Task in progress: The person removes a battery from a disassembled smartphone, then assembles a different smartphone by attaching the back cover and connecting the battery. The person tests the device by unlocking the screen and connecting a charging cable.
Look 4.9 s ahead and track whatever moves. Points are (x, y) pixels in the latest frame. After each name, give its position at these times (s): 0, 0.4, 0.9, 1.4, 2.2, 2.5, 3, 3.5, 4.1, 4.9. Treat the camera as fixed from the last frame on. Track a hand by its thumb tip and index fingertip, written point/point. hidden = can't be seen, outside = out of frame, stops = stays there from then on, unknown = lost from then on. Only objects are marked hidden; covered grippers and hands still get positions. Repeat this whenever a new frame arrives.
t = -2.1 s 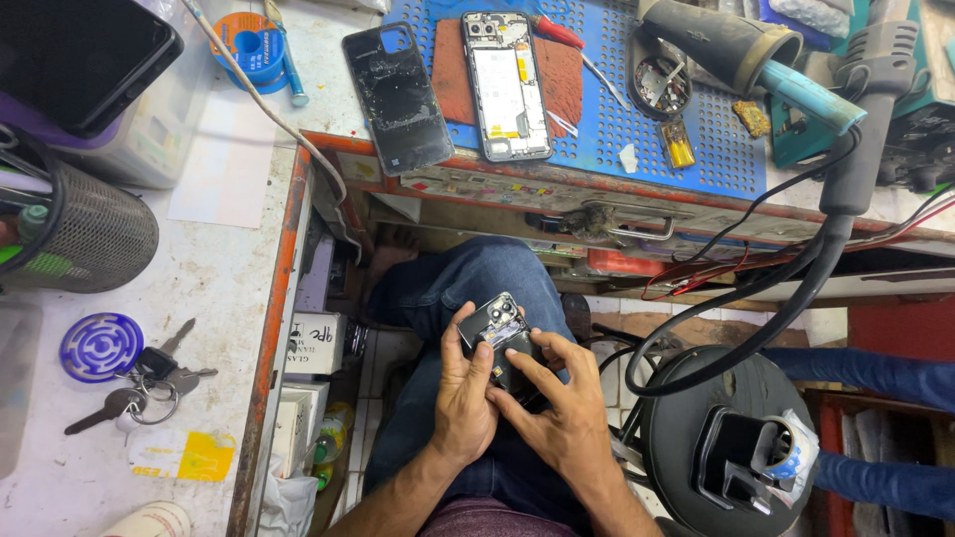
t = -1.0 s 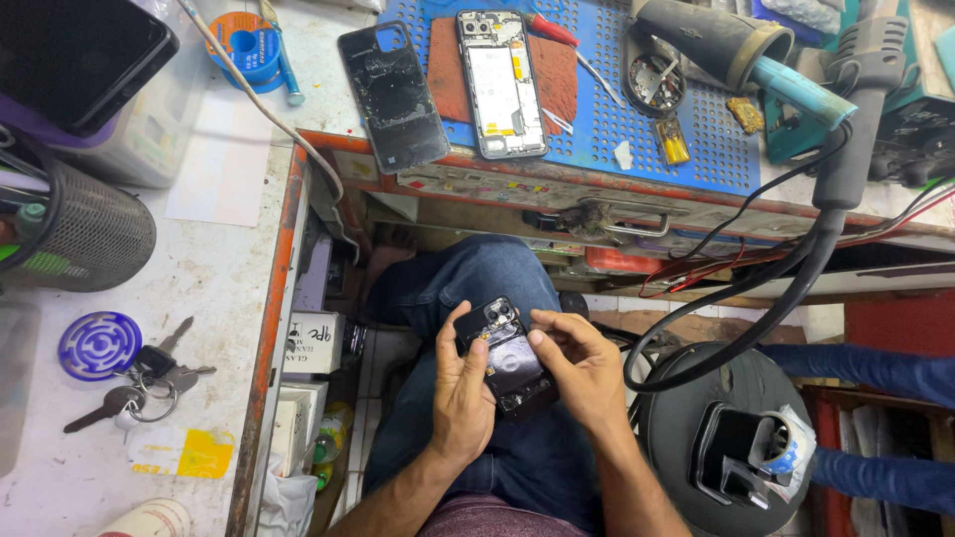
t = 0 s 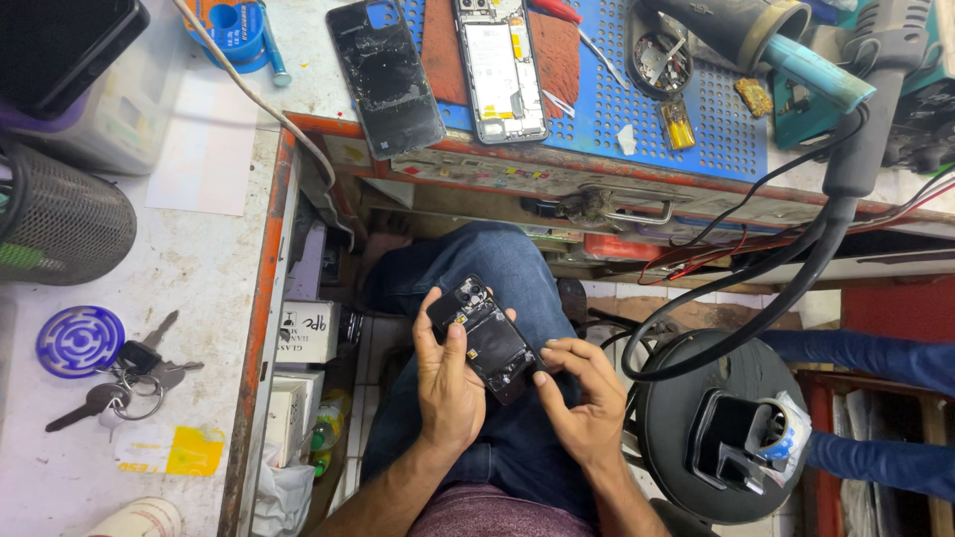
black phone back cover with inner film and camera lenses: (483, 339) (485, 337) (485, 337) (480, 334) (481, 335) (481, 336) (479, 339) (484, 342) (493, 347) (518, 326)
left hand: (453, 326)/(442, 286) (455, 333)/(438, 291) (454, 332)/(438, 292) (449, 329)/(432, 290) (451, 333)/(435, 295) (453, 334)/(436, 296) (450, 335)/(431, 296) (455, 336)/(435, 294) (459, 326)/(451, 284) (518, 379)/(502, 308)
right hand: (540, 375)/(548, 352) (530, 367)/(538, 357) (533, 359)/(536, 356) (533, 359)/(536, 356) (532, 355)/(536, 352) (531, 354)/(541, 361) (531, 364)/(549, 338) (535, 356)/(536, 338) (527, 362)/(527, 346) (550, 346)/(553, 332)

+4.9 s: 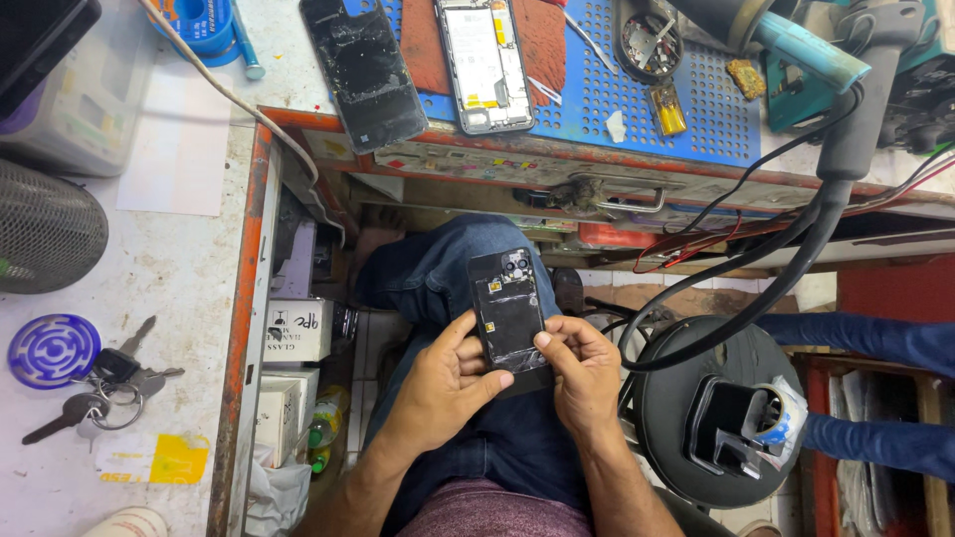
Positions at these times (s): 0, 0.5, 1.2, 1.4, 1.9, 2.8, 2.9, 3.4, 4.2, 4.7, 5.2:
black phone back cover with inner film and camera lenses: (510, 321) (510, 319) (512, 334) (513, 334) (508, 343) (495, 367) (496, 371) (498, 370) (501, 373) (506, 365) (494, 335)
left hand: (510, 376)/(493, 303) (520, 376)/(517, 342) (490, 363)/(504, 343) (499, 350)/(506, 343) (490, 341)/(492, 352) (476, 332)/(482, 331) (476, 337)/(481, 335) (486, 342)/(486, 339) (486, 344)/(495, 338) (504, 364)/(502, 334) (486, 332)/(484, 307)
right hand: (544, 340)/(546, 326) (545, 343)/(548, 327) (545, 352)/(550, 336) (546, 354)/(551, 338) (543, 360)/(548, 343) (536, 386)/(529, 363) (556, 405)/(527, 350) (523, 345)/(520, 329) (528, 341)/(520, 336) (539, 331)/(527, 320) (545, 327)/(515, 306)

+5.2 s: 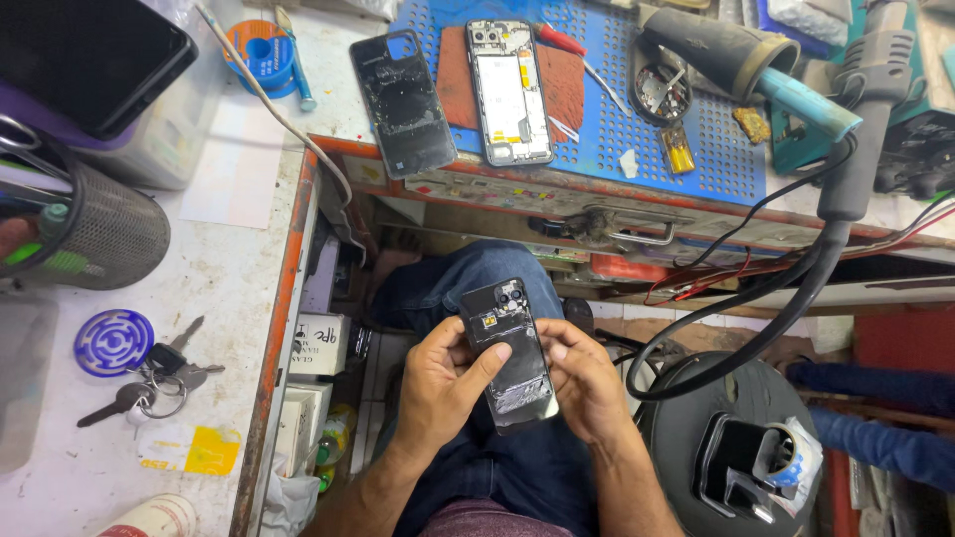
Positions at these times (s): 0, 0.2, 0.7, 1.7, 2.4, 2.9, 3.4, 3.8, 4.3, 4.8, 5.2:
black phone back cover with inner film and camera lenses: (509, 354) (501, 336) (407, 275) outside outside (473, 6) (499, 15) (507, 17) (503, 28) stops
left hand: (502, 350)/(500, 327) (503, 329)/(498, 306) (414, 281)/(410, 250) (499, 13)/outside (479, 5)/outside (489, 13)/(460, 11) (523, 27)/(487, 15) (535, 37)/(488, 15) (539, 42)/(481, 21) (539, 43)/(483, 25) (546, 43)/(487, 29)
right hand: (558, 348)/(529, 328) (522, 353)/(511, 329) (505, 288)/(498, 231) (526, 48)/outside (505, 114)/outside (537, 96)/outside (544, 27)/(524, 3) (545, 37)/(523, 13) (542, 40)/(522, 17) (537, 43)/(517, 21) (525, 49)/(527, 37)

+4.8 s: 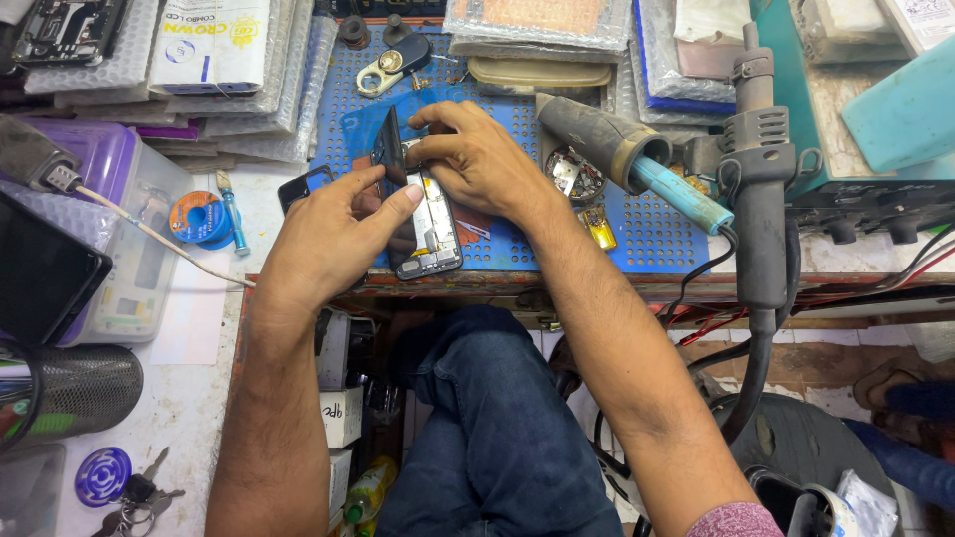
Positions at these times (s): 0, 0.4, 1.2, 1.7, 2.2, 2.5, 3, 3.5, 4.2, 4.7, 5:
black phone back cover with inner film and camera lenses: (392, 176) (395, 175) (392, 168) (394, 165) (401, 170) (410, 180) (418, 179) (413, 207) (405, 202) (374, 327) (383, 474)
smartphone with white battery: (425, 222) (425, 222) (425, 222) (425, 222) (425, 222) (425, 222) (424, 188) (419, 204) (422, 193) (403, 298) (416, 433)
left hand: (412, 194)/(377, 172) (420, 190)/(382, 174) (415, 186)/(393, 172) (414, 186)/(397, 174) (423, 190)/(393, 176) (441, 194)/(378, 165) (467, 210)/(380, 153) (346, 266)/(277, 215) (360, 414)/(316, 363) (273, 443)/(318, 340) (305, 507)/(345, 392)
right hand: (437, 169)/(412, 157) (424, 179)/(424, 168) (441, 151)/(414, 151) (430, 167)/(414, 158) (449, 147)/(421, 146) (444, 116)/(440, 89) (468, 184)/(492, 155) (396, 274)/(462, 190) (395, 245)/(455, 169) (393, 386)/(430, 303) (394, 524)/(421, 440)

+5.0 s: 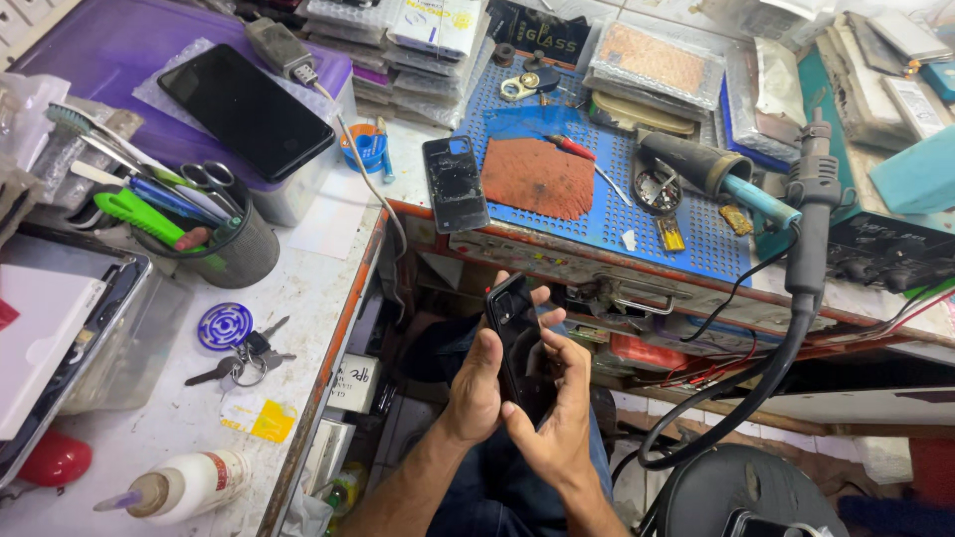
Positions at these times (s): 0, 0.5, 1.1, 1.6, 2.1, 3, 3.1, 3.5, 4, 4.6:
black phone back cover with inner film and camera lenses: (522, 346) (523, 365) (537, 384) (541, 388) (554, 399) (565, 410) (564, 410) (566, 410) (554, 433) (549, 432)
smartphone with white battery: (521, 349) (522, 368) (536, 385) (542, 389) (556, 400) (568, 410) (567, 410) (569, 409) (557, 432) (554, 431)
left hand: (483, 336)/(507, 277) (502, 370)/(515, 307) (517, 385)/(531, 329) (535, 389)/(538, 333) (563, 410)/(569, 357) (573, 433)/(586, 403) (573, 432)/(586, 406) (577, 424)/(588, 408) (566, 420)/(578, 410) (550, 421)/(566, 414)
right hand: (506, 404)/(551, 333) (511, 438)/(535, 371) (531, 448)/(556, 381) (521, 449)/(549, 384) (578, 414)/(594, 359) (569, 403)/(561, 387) (569, 405)/(562, 388) (572, 400)/(565, 388) (579, 422)/(576, 360) (584, 420)/(584, 394)

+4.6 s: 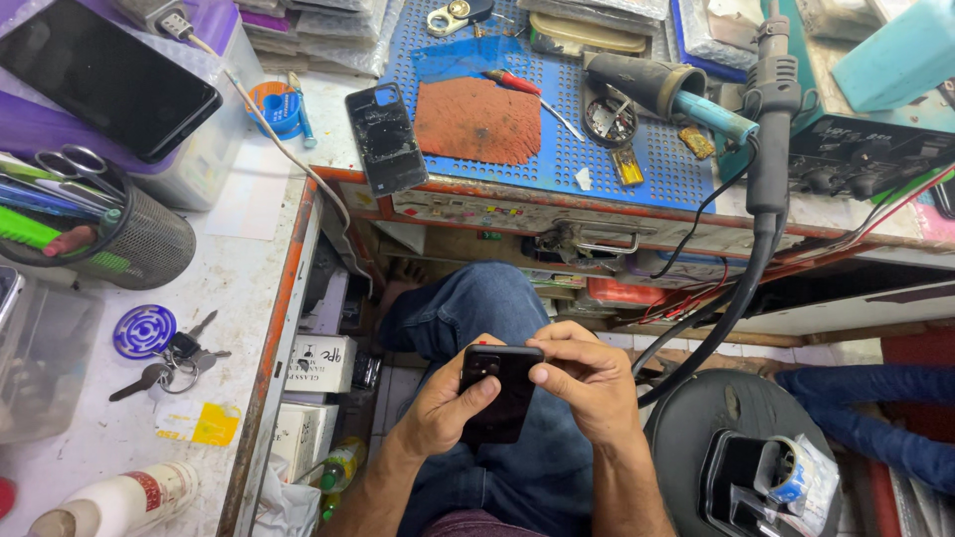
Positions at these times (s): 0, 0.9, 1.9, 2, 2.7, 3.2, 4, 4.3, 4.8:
black phone back cover with inner film and camera lenses: (500, 392) (502, 389) (482, 374) (478, 366) (458, 331) (448, 332) (443, 327) (450, 327) (456, 335)
smartphone with white battery: (500, 392) (502, 389) (482, 374) (478, 366) (458, 331) (446, 335) (441, 330) (447, 330) (455, 336)
left hand: (497, 381)/(515, 371) (492, 370)/(512, 353) (467, 345)/(492, 324) (456, 330)/(486, 311) (438, 295)/(462, 278) (436, 301)/(434, 255) (418, 314)/(430, 262) (388, 338)/(437, 267) (426, 357)/(447, 283)
right hand: (536, 374)/(534, 348) (532, 363)/(536, 317) (511, 393)/(511, 376) (532, 373)/(514, 360) (505, 363)/(493, 355) (492, 379)/(502, 358) (476, 396)/(475, 374) (482, 396)/(477, 360) (490, 408)/(475, 344)

